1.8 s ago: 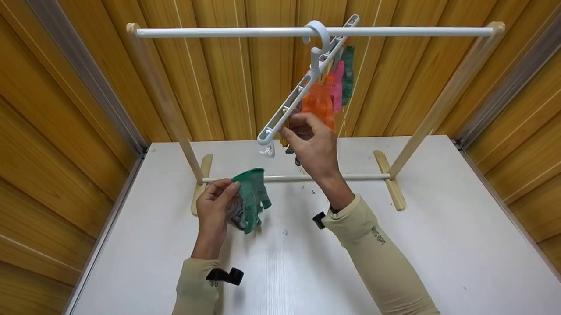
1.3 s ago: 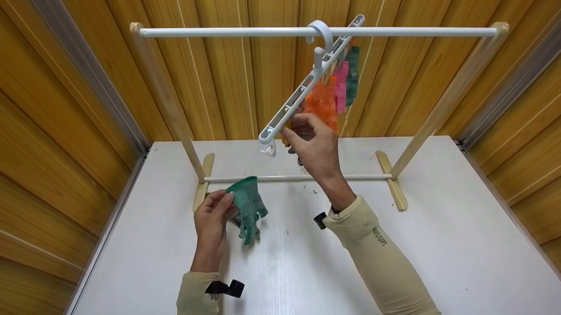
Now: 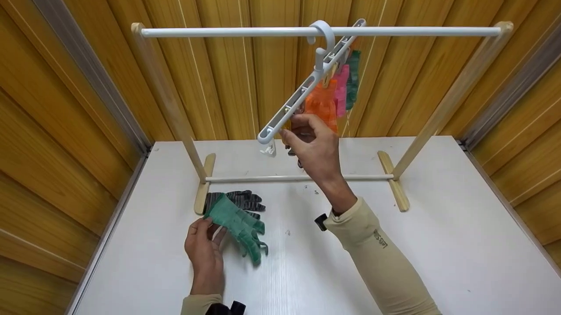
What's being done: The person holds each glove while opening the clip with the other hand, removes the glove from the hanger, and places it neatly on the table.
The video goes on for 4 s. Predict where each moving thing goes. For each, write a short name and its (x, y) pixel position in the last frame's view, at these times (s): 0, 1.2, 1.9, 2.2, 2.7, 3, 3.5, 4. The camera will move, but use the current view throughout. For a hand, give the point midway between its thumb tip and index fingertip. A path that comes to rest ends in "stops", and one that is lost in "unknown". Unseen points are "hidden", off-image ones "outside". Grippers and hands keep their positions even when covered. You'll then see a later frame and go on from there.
green glove: (237, 225) (229, 233) (233, 220) (232, 220) (232, 228) (234, 229) (246, 234) (246, 234)
left hand: (214, 220) (205, 236) (212, 220) (211, 223) (209, 232) (205, 230) (210, 219) (230, 199)

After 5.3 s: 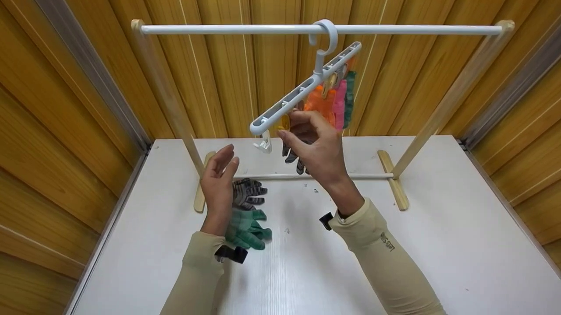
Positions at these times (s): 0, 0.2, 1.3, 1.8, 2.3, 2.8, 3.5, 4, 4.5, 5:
left hand: (238, 155) (238, 148) (251, 129) (258, 125) (270, 124) (279, 125) (286, 122) (288, 125) (290, 129) (290, 131)
right hand: (288, 129) (288, 128) (287, 128) (288, 127) (288, 127) (288, 127) (300, 121) (306, 113) (302, 112) (301, 112)

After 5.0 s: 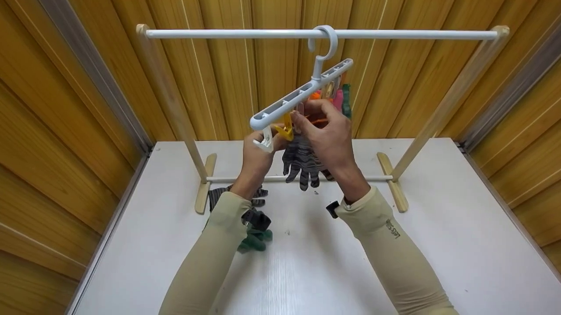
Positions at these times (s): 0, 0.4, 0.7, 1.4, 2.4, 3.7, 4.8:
gray striped glove: (302, 158) (301, 157) (300, 157) (296, 159) (280, 168) (254, 195) (244, 213)
left hand: (291, 133) (291, 134) (291, 136) (286, 139) (271, 148) (238, 187) (226, 207)
right hand: (302, 114) (303, 114) (305, 114) (308, 114) (311, 116) stops

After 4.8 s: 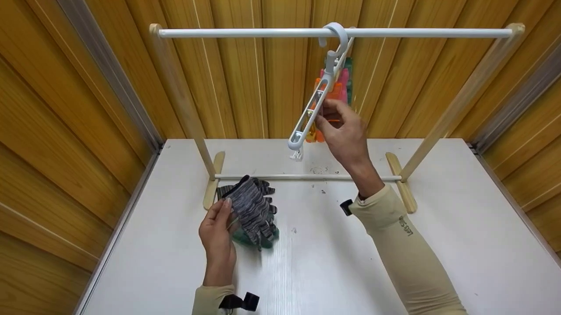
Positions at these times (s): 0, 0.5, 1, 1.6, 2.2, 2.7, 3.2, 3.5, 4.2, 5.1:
gray striped glove: (251, 210) (248, 218) (248, 225) (241, 234) (237, 246) (238, 251) (239, 257) (239, 258) (249, 262) (249, 262)
left hand: (234, 203) (231, 212) (227, 221) (217, 232) (213, 245) (213, 249) (211, 249) (210, 250) (216, 222) (250, 185)

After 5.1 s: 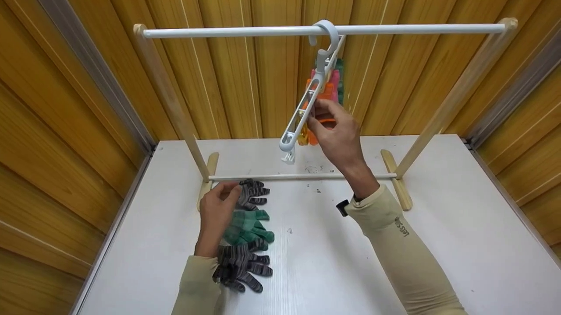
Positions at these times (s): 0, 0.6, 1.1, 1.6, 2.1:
left hand: (244, 187) (265, 174) (275, 172) (280, 165) unknown

